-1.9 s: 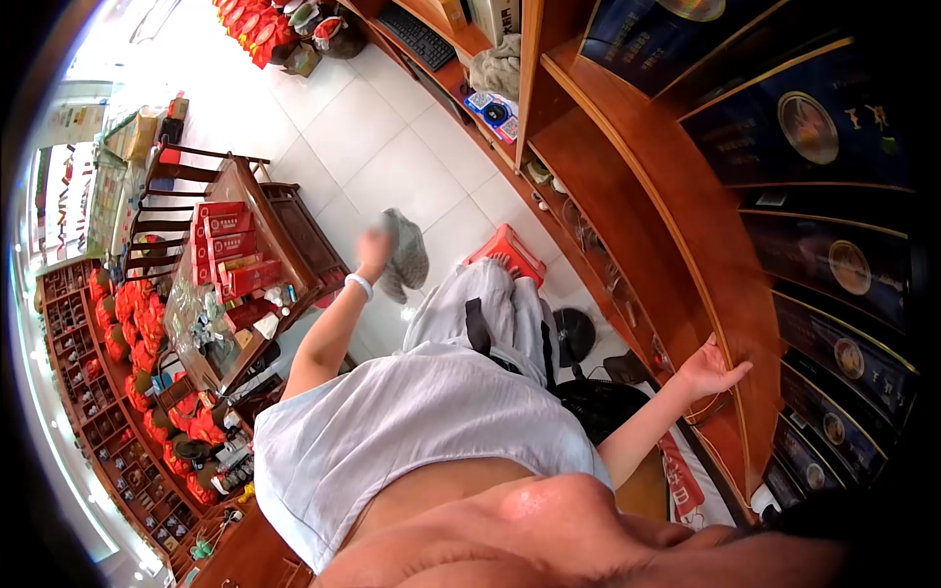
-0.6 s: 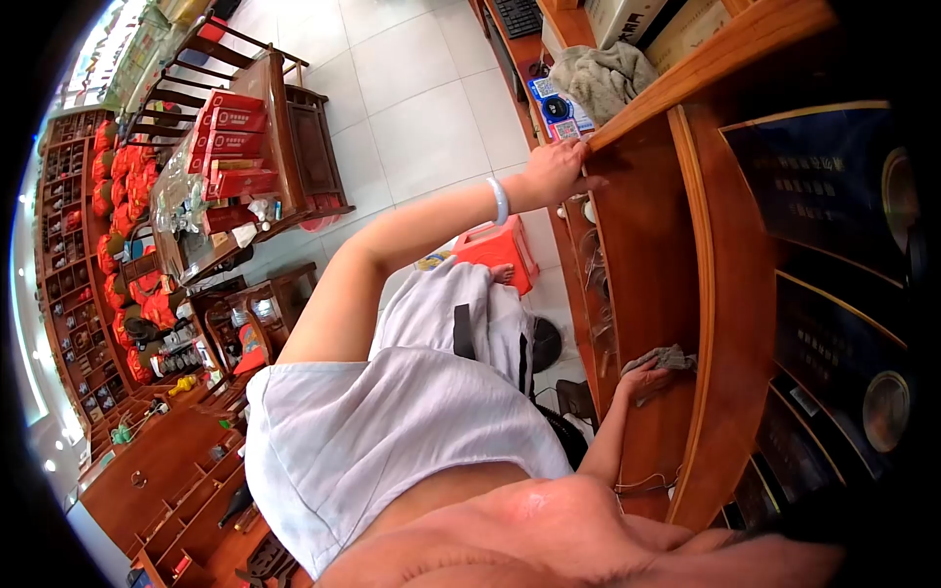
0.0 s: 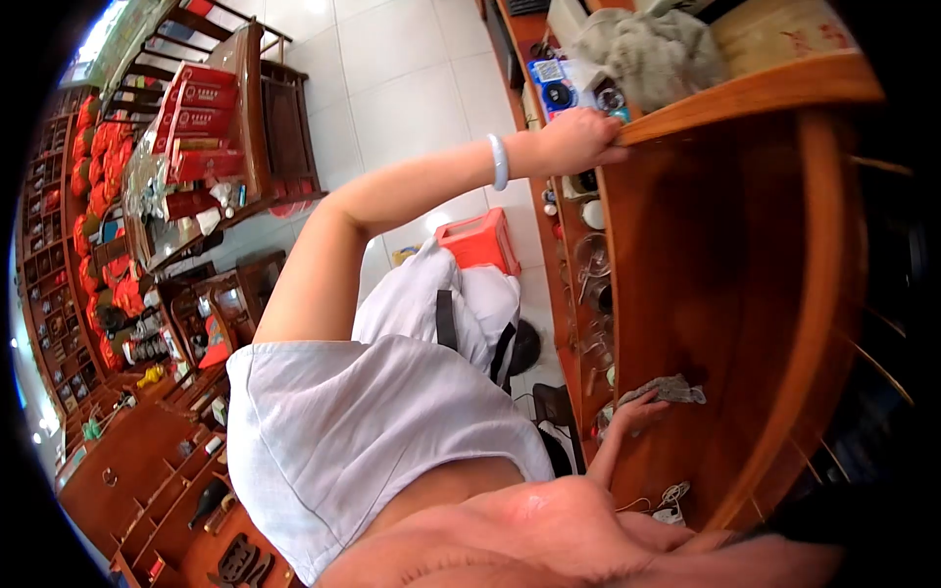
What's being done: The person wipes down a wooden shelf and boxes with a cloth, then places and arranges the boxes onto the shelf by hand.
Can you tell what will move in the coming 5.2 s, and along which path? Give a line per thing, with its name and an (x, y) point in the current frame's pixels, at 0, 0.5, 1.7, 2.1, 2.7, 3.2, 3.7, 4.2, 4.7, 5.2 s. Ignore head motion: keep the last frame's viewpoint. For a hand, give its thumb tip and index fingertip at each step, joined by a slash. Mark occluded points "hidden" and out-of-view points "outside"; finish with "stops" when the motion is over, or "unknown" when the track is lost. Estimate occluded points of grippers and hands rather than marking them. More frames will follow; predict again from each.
left hand: (624, 159)/(596, 141) (635, 153)/(613, 130) unknown

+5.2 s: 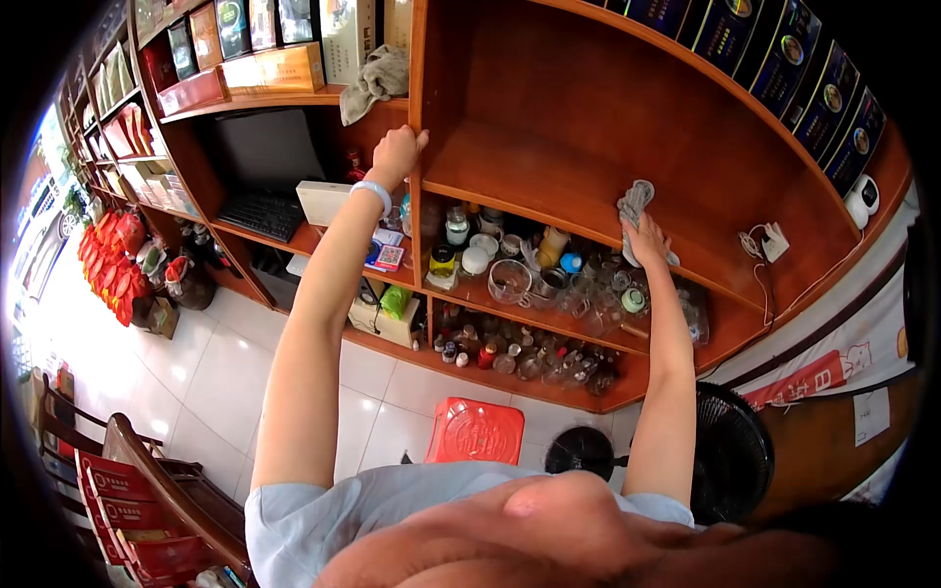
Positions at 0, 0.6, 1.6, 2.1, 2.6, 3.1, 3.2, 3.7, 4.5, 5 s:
grey cleaning cloth: (637, 210) (638, 181) (577, 147) (552, 139) (500, 122) (575, 144) (563, 141) (574, 146) (546, 138) (549, 138)
right hand: (623, 220)/(643, 209) (618, 186)/(632, 170) (565, 150)/(565, 154) (548, 144)/(549, 145) (491, 132)/(492, 132) (562, 147)/(565, 150) (549, 142)/(553, 144) (560, 146)/(566, 145) (525, 137)/(531, 136) (530, 137)/(537, 139)

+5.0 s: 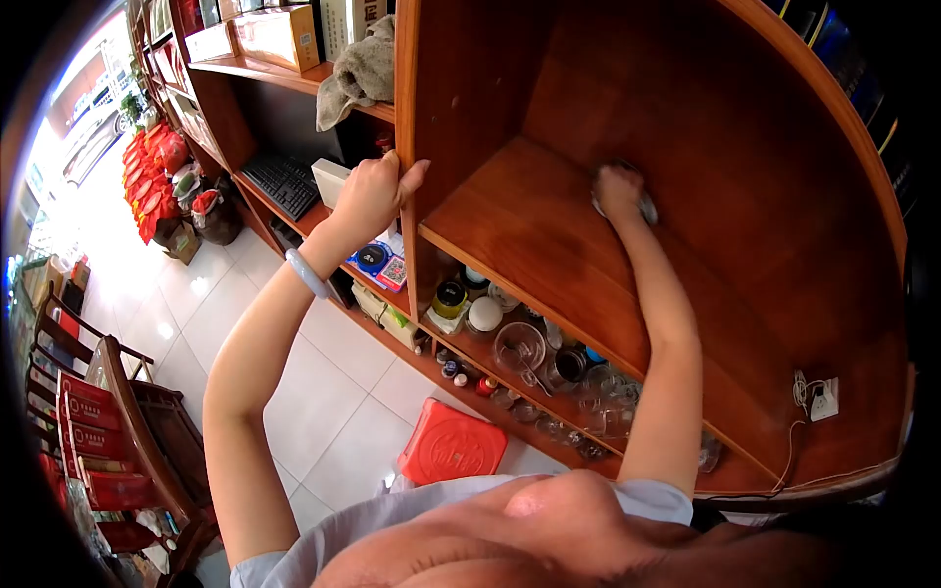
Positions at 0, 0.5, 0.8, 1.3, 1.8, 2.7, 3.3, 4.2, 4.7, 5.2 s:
grey cleaning cloth: (623, 191) (740, 128) (655, 67) (530, 127) (558, 29) (505, 28) (558, 41) (747, 356) (761, 390) (554, 285)
left hand: (425, 166)/(394, 188) (425, 164)/(393, 186) (425, 164)/(393, 187) (424, 163)/(393, 188) (425, 165)/(394, 186) (425, 162)/(398, 184) (425, 164)/(400, 183) (417, 156)/(397, 167) (419, 256)/(395, 244) (305, 461)/(305, 463)
right hand: (599, 183)/(607, 186) (721, 97)/(725, 101) (634, 34)/(642, 32) (531, 108)/(538, 87) outside outside (561, 9)/outside (729, 347)/(730, 337) (758, 381)/(764, 384) (558, 296)/(570, 282)

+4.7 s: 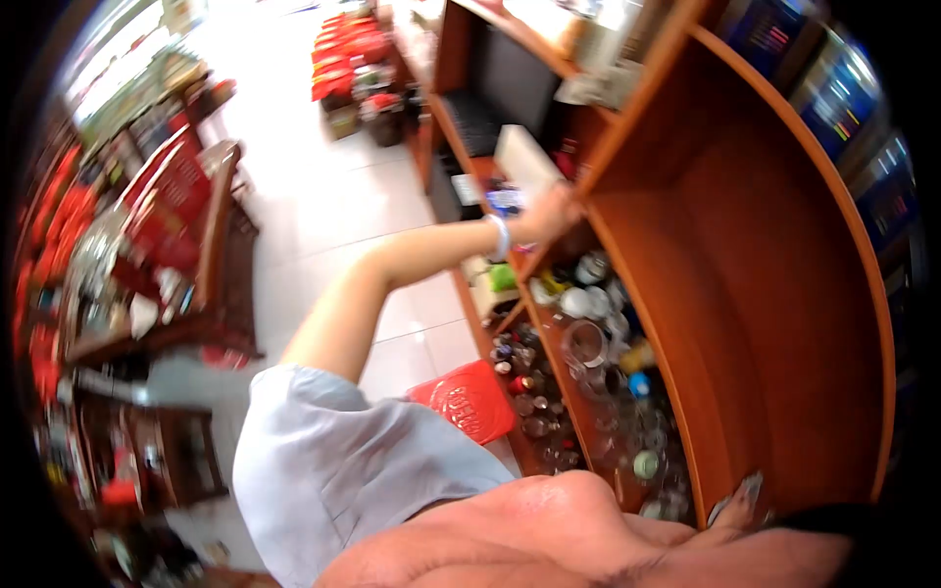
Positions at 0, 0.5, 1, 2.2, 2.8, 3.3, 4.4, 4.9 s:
grey cleaning cloth: (740, 497) (649, 288) (322, 271) (211, 182) (282, 208) (452, 293) (697, 235) (694, 215)
tall red box with flower print: (165, 244) (165, 244) (165, 244) (209, 196) (270, 188) (389, 200) (729, 171) hidden
left hand: (578, 215)/(565, 199) (371, 314)/(367, 318) (215, 284)/(211, 284) (206, 226)/(198, 212) (268, 201)/(275, 199) (375, 211)/(382, 200) (383, 294)/(380, 295) (250, 398)/(249, 405)
right hand: (743, 485)/(744, 495) (648, 295)/(659, 294) (319, 259)/(325, 259) (213, 178)/(213, 162) (293, 223)/(291, 201) (466, 280)/(473, 271) (714, 198)/(720, 201) (682, 200)/(690, 201)

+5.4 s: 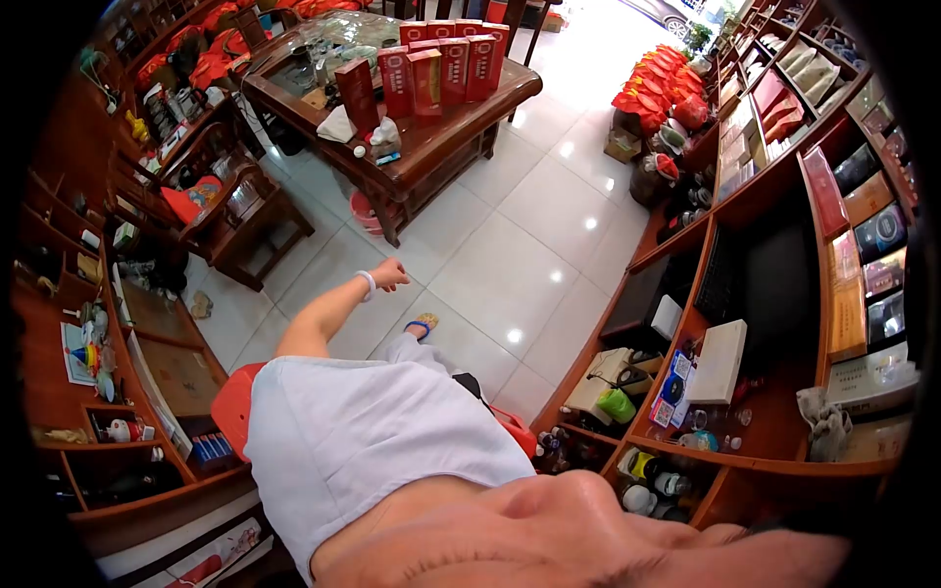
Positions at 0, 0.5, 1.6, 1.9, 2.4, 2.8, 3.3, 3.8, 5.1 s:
grey cleaning cloth: hidden hidden (601, 546) (624, 585) outside outside outside (726, 543) (704, 574)
tall red box with flower print: hidden hidden (795, 533) (795, 533) (795, 533) (795, 533) (795, 533) (804, 533) (774, 575)
small white bottles in a clear plastic bag: (384, 137) (384, 137) (402, 122) (498, 140) (747, 527) (747, 568) (751, 556) (774, 520) (773, 523)
left hand: (409, 281)/(403, 277) (393, 193)/(374, 179) (409, 136)/(394, 118) (498, 163)/(502, 136) (714, 538)/(758, 516) (728, 576)/(759, 552) (732, 565)/(763, 538) (750, 538)/(780, 508) (752, 531)/(784, 510)
right hand: (554, 428)/(565, 422) (491, 367)/(506, 359) (644, 566)/(640, 566) outside outside outside outside (757, 541)/(766, 547) (741, 573)/(743, 582)

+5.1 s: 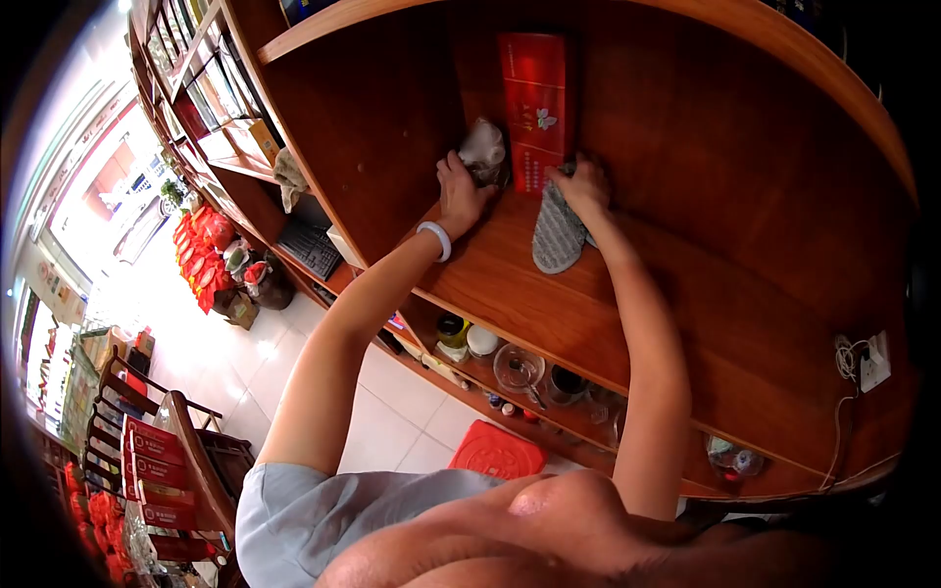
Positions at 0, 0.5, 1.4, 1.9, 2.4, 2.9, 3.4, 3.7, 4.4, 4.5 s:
grey cleaning cloth: (557, 228) (555, 225) hidden hidden (280, 441) (286, 451) (309, 448) (154, 458) (214, 441) (228, 446)
tall red box with flower print: (537, 115) (534, 118) hidden hidden hidden hidden hidden hidden (276, 270) (276, 270)
small white bottles in a clear plastic bag: (484, 151) (480, 153) (409, 189) stops
red box with gold end: (162, 495) (162, 495) (162, 495) (162, 495) (162, 495) (162, 495) (157, 494) (160, 452) (232, 484) (234, 473)
left hand: (489, 182)/(453, 148) (467, 179)/(444, 152) (300, 544)/(298, 546) (247, 557)/(243, 565) (176, 546)/(173, 555) (183, 525)/(179, 533) (160, 494)/(155, 498) (166, 472)/(156, 466) (214, 458)/(211, 446) (211, 451)/(209, 439)
right hand: (548, 170)/(571, 155) (544, 169)/(569, 156) (510, 185)/(524, 192) (330, 367)/(342, 363) (263, 425)/(272, 412) (272, 431)/(280, 425) (302, 434)/(310, 434) (152, 457)/(144, 444) (210, 438)/(213, 416) (233, 450)/(239, 430)

